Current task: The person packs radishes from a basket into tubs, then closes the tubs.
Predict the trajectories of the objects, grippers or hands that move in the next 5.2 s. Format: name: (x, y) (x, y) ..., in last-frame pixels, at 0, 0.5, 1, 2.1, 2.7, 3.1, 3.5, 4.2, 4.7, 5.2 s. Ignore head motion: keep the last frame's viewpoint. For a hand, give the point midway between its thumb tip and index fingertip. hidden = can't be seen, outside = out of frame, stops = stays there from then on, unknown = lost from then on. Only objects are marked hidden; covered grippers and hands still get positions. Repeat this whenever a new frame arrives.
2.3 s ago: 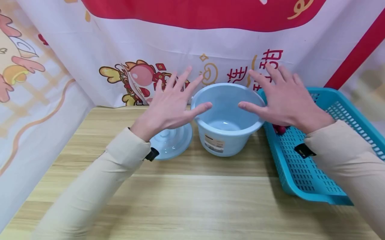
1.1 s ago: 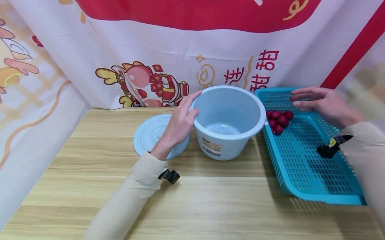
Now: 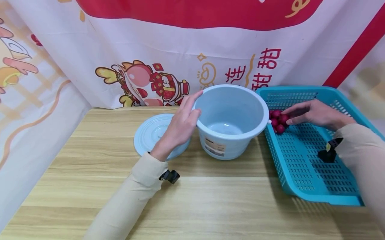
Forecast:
red radish: (283, 119) (283, 119) (285, 103) (253, 92) (239, 100) stops
right hand: (280, 117) (280, 117) (284, 102) (253, 89) (238, 97) stops

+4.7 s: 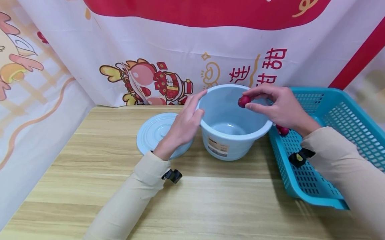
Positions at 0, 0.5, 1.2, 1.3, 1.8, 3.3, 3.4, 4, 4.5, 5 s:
red radish: (244, 101) (243, 103) (216, 128) (216, 128) (216, 128) hidden hidden hidden hidden hidden
red radish: (282, 115) (282, 115) (282, 115) (282, 115) (282, 115) (282, 115) (282, 115) (283, 116) (283, 111) (281, 97)
right hand: (242, 100) (241, 100) (241, 102) (241, 102) (248, 97) (276, 109) (277, 110) (278, 114) (278, 110) (277, 95)

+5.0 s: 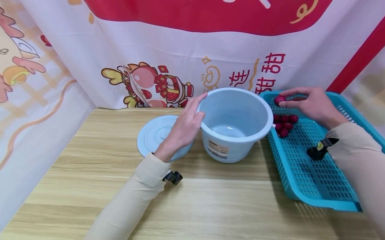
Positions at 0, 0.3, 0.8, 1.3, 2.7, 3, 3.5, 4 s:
red radish: (279, 101) (277, 92) (265, 86) (249, 96) (244, 108) (245, 107) (242, 129) (242, 129)
right hand: (276, 98) (276, 89) (264, 86) (249, 96) (241, 106) stops

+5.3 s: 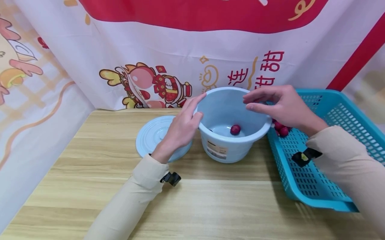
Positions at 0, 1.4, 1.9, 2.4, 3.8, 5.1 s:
red radish: hidden (288, 125) (288, 125) (288, 125) (288, 119) (283, 90)
right hand: (243, 102) (291, 101) (289, 111) (286, 118) (286, 117) (283, 89)

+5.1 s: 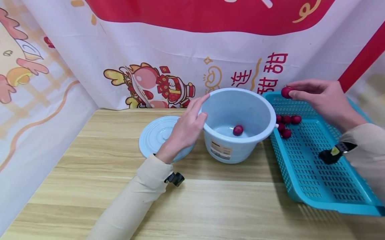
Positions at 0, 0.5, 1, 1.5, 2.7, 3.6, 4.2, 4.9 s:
red radish: (287, 92) (276, 86) (260, 89) (247, 95) (237, 106) (238, 107) (238, 108) (237, 114)
right hand: (287, 90) (276, 85) (259, 86) (244, 93) (234, 105) stops

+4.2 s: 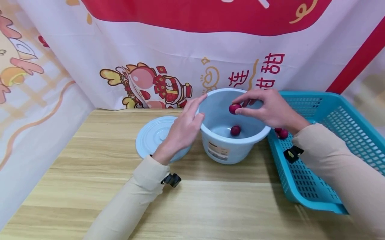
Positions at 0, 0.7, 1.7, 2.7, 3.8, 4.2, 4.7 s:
red radish: (283, 134) (283, 134) (283, 134) (283, 134) (283, 133) (284, 132) (288, 119)
right hand: (232, 108) (231, 108) (235, 104) (286, 105) (280, 131) (280, 130) (284, 118)

